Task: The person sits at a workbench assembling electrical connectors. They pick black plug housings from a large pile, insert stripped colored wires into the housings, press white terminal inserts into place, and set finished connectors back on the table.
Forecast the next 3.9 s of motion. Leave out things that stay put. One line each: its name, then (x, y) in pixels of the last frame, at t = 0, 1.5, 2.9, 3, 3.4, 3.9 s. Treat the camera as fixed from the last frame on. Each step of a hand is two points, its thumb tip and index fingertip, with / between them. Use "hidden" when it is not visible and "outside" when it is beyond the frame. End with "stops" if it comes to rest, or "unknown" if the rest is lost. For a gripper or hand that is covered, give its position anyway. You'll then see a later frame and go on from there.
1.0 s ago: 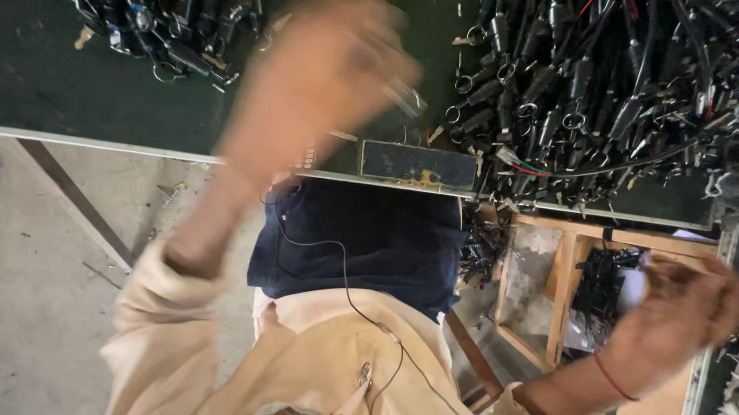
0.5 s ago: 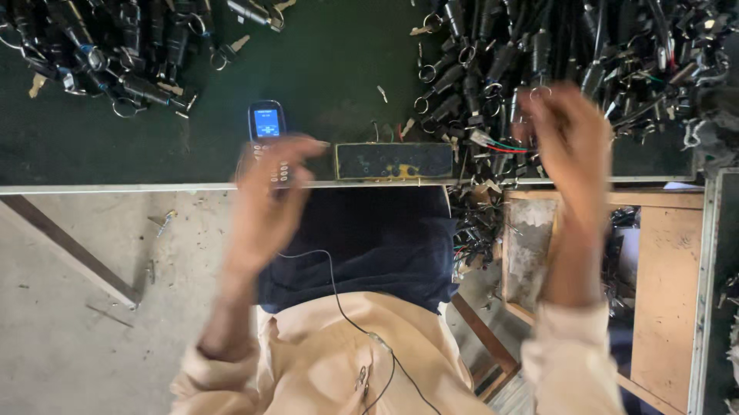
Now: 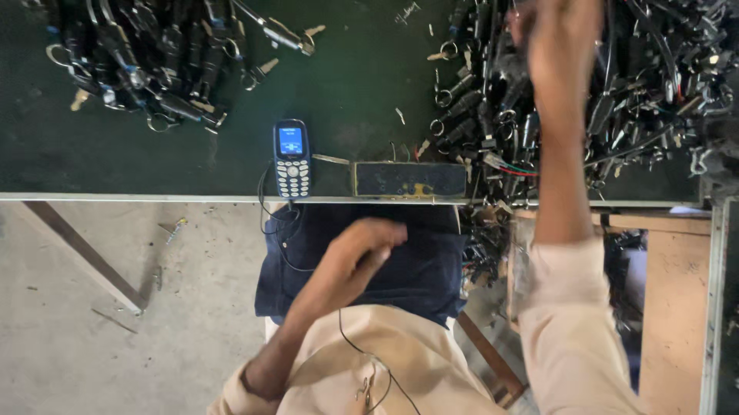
black ignition switch with colored wires and white connector: (525, 25) (409, 218) (411, 236) (411, 236) (409, 234) (408, 231)
left hand: (393, 247)/(402, 228) (403, 225)/(409, 222) (411, 235)/(416, 231) stops
right hand: (522, 20)/(532, 19) (446, 216)/(439, 204) (422, 226)/(420, 227) (422, 226)/(422, 229) (415, 228)/(417, 227) (424, 222)/(421, 222)

